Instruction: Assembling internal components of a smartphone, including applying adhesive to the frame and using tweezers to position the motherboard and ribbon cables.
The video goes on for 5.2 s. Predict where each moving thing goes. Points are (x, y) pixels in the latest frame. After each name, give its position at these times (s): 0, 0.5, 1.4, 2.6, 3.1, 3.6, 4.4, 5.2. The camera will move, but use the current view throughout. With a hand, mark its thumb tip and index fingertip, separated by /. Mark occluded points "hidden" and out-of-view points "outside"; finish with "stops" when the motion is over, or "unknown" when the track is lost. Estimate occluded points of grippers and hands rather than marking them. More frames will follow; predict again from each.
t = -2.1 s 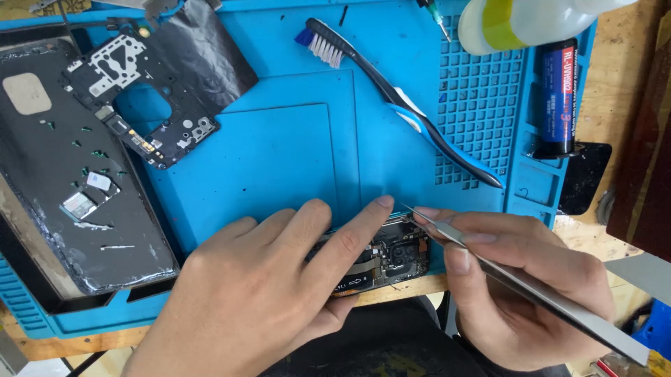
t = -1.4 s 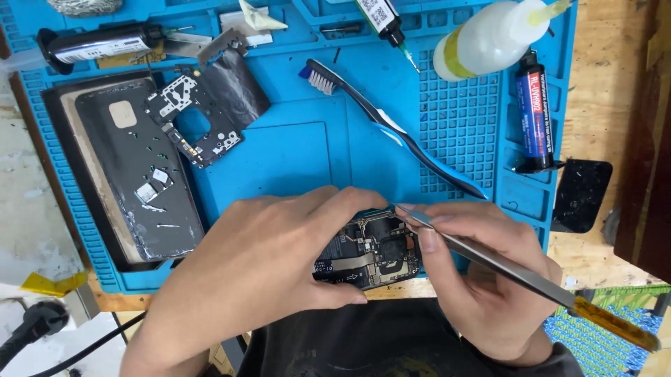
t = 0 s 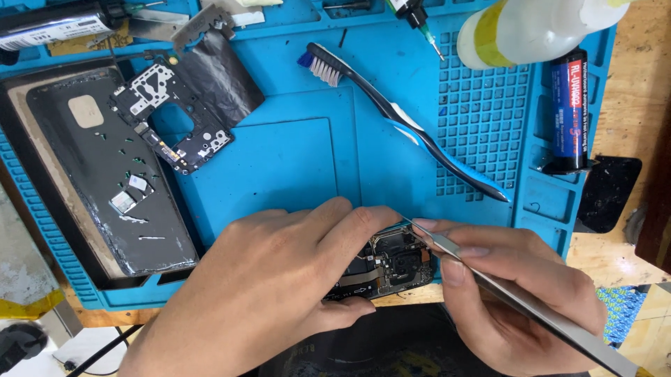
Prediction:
opened smartphone with exposed internals: (354, 269) (356, 267) (365, 263) (357, 263) (357, 261) (339, 287) (333, 297) (333, 297)
metal tweezers with orange taped end: (540, 310) (537, 313) outside (420, 292) (475, 290) outside outside hidden
left hand: (365, 319)/(391, 217) (367, 318)/(393, 217) (366, 322)/(353, 270) (359, 324)/(356, 263) (363, 329)/(374, 244) (372, 346)/(368, 283) outside unknown
right hand: (448, 273)/(465, 252) (444, 269)/(453, 252) (625, 372)/(572, 367) (416, 312)/(435, 291) (452, 311)/(472, 307) outside outside outside

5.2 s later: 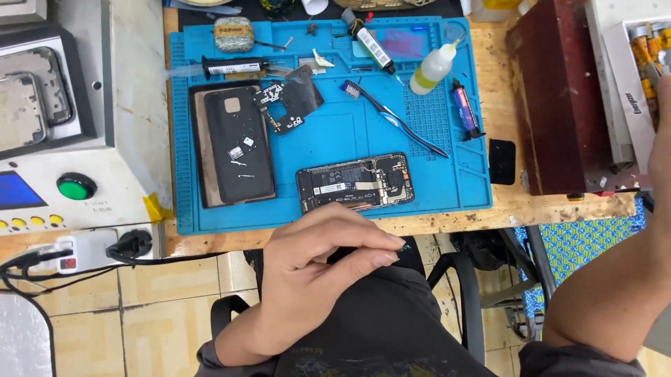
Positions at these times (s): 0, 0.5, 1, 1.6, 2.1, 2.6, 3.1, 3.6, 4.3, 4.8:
opened smartphone with exposed internals: (354, 184) (354, 184) (354, 184) (364, 172) (371, 177) (373, 183) (373, 186) (373, 188) (373, 185) (371, 181)
tiny teal side button piece: (404, 247) (409, 230) (425, 198) (417, 136) (413, 145) (413, 152) (409, 158) hidden hidden hidden
left hand: (387, 252)/(392, 236) (395, 236)/(404, 223) (396, 240)/(396, 224) (368, 202)/(372, 137) (367, 195)/(388, 136) (369, 178)/(389, 153) (365, 173)/(401, 157) (358, 175)/(398, 157) (359, 172)/(396, 156) (359, 167)/(395, 153)
right hand: (660, 81)/(663, 83) (414, 232)/(402, 220) (433, 200)/(426, 201) (423, 137)/(421, 138) (419, 146)/(416, 144) (420, 156)/(416, 152) (421, 161)/(414, 155) (431, 168)/(416, 150) (427, 166)/(415, 155) (408, 160)/(411, 154)

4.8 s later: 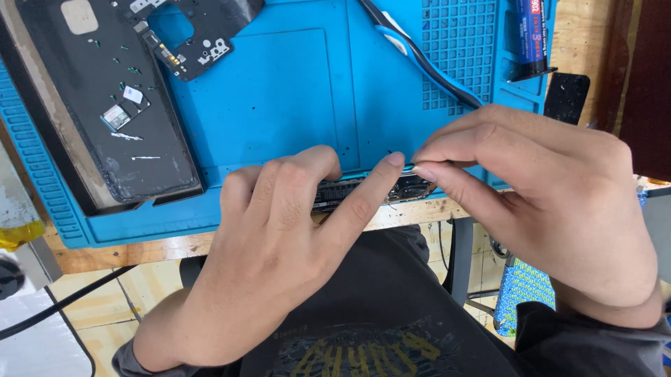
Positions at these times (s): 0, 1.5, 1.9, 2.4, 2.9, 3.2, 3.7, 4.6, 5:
opened smartphone with exposed internals: (348, 193) (345, 203) (341, 206) (339, 205) (339, 202) (345, 201) (347, 195) (347, 186) (348, 174)
left hand: (325, 179)/(392, 158) (318, 182)/(393, 162) (325, 182)/(390, 163) (318, 180)/(389, 160) (338, 185)/(389, 158) (324, 181)/(387, 157) (361, 216)/(379, 143) (361, 216)/(375, 139) (343, 233)/(376, 138)
right hand: (416, 176)/(424, 164) (431, 184)/(415, 167) (447, 195)/(421, 171) (440, 199)/(415, 172) (442, 194)/(420, 162) (437, 198)/(420, 166) (403, 238)/(414, 144) (393, 222)/(413, 135) (405, 220)/(410, 135)

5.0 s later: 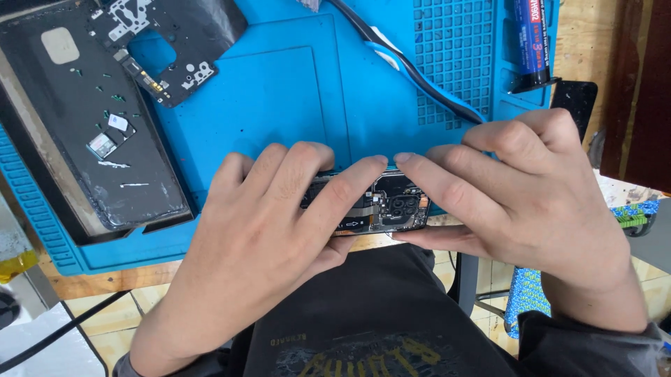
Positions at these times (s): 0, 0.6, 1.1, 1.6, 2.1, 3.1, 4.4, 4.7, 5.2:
opened smartphone with exposed internals: (338, 204) (343, 199) (341, 200) (339, 201) (338, 202) (331, 207) (307, 181) stops
left hand: (341, 254)/(369, 161) (345, 240)/(367, 156) (339, 243)/(364, 161) (343, 231)/(359, 157) (351, 223)/(360, 162) (358, 202)/(364, 164) (319, 160)/(335, 138) (327, 168)/(338, 143) (317, 157)/(336, 139)
right hand: (403, 241)/(405, 155) (402, 237)/(418, 150) (405, 240)/(415, 153) (404, 239)/(412, 155) (403, 241)/(409, 159) (397, 239)/(409, 161) (379, 186)/(370, 168) (374, 202)/(372, 169) (388, 191)/(372, 173)

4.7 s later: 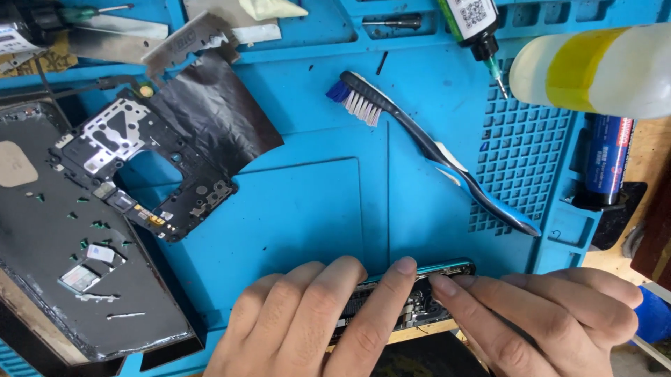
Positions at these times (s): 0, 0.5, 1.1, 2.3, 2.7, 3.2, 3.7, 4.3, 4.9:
opened smartphone with exposed internals: (367, 307) (365, 305) (370, 314) (372, 327) (375, 326) (378, 337) (380, 336) (384, 337) (382, 330)
left hand: (410, 320)/(409, 263) (400, 309)/(409, 260) (407, 317)/(420, 268) (397, 328)/(416, 285) (406, 326)/(415, 282) (410, 325)/(437, 280) (407, 326)/(444, 280) (411, 330)/(437, 282) (417, 331)/(431, 280)
right hand: (451, 335)/(440, 283) (460, 311)/(438, 283) (448, 318)/(440, 286) (448, 319)/(441, 300) (451, 320)/(441, 299) (465, 330)/(450, 308) (466, 330)/(454, 313) (465, 328)/(463, 312) (456, 314)/(458, 303)

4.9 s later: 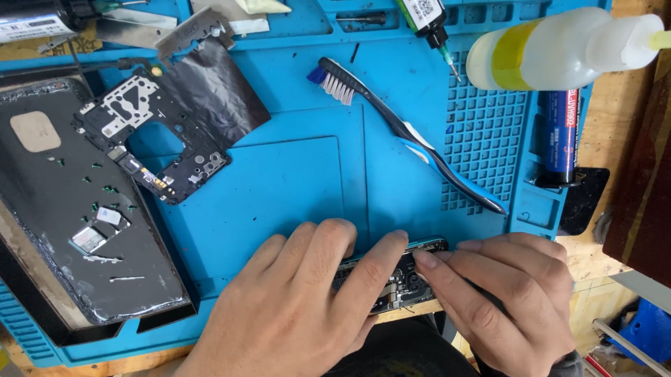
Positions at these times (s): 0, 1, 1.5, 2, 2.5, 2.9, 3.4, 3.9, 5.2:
opened smartphone with exposed internals: (354, 285) (359, 288) (359, 290) (370, 288) (374, 289) (366, 287) (374, 283) (374, 282) outside
left hand: (385, 285)/(397, 239) (386, 280)/(406, 239) (382, 285)/(409, 242) (403, 295)/(415, 242) (405, 310)/(405, 246) (393, 318)/(380, 248) (394, 316)/(379, 248) (395, 310)/(381, 252) outside
right hand: (421, 272)/(421, 259) (428, 278)/(425, 261) (426, 275)/(430, 261) (441, 265)/(453, 253) (437, 271)/(419, 237) (443, 266)/(410, 240) (436, 276)/(397, 245) (431, 276)/(400, 247) outside/(543, 324)

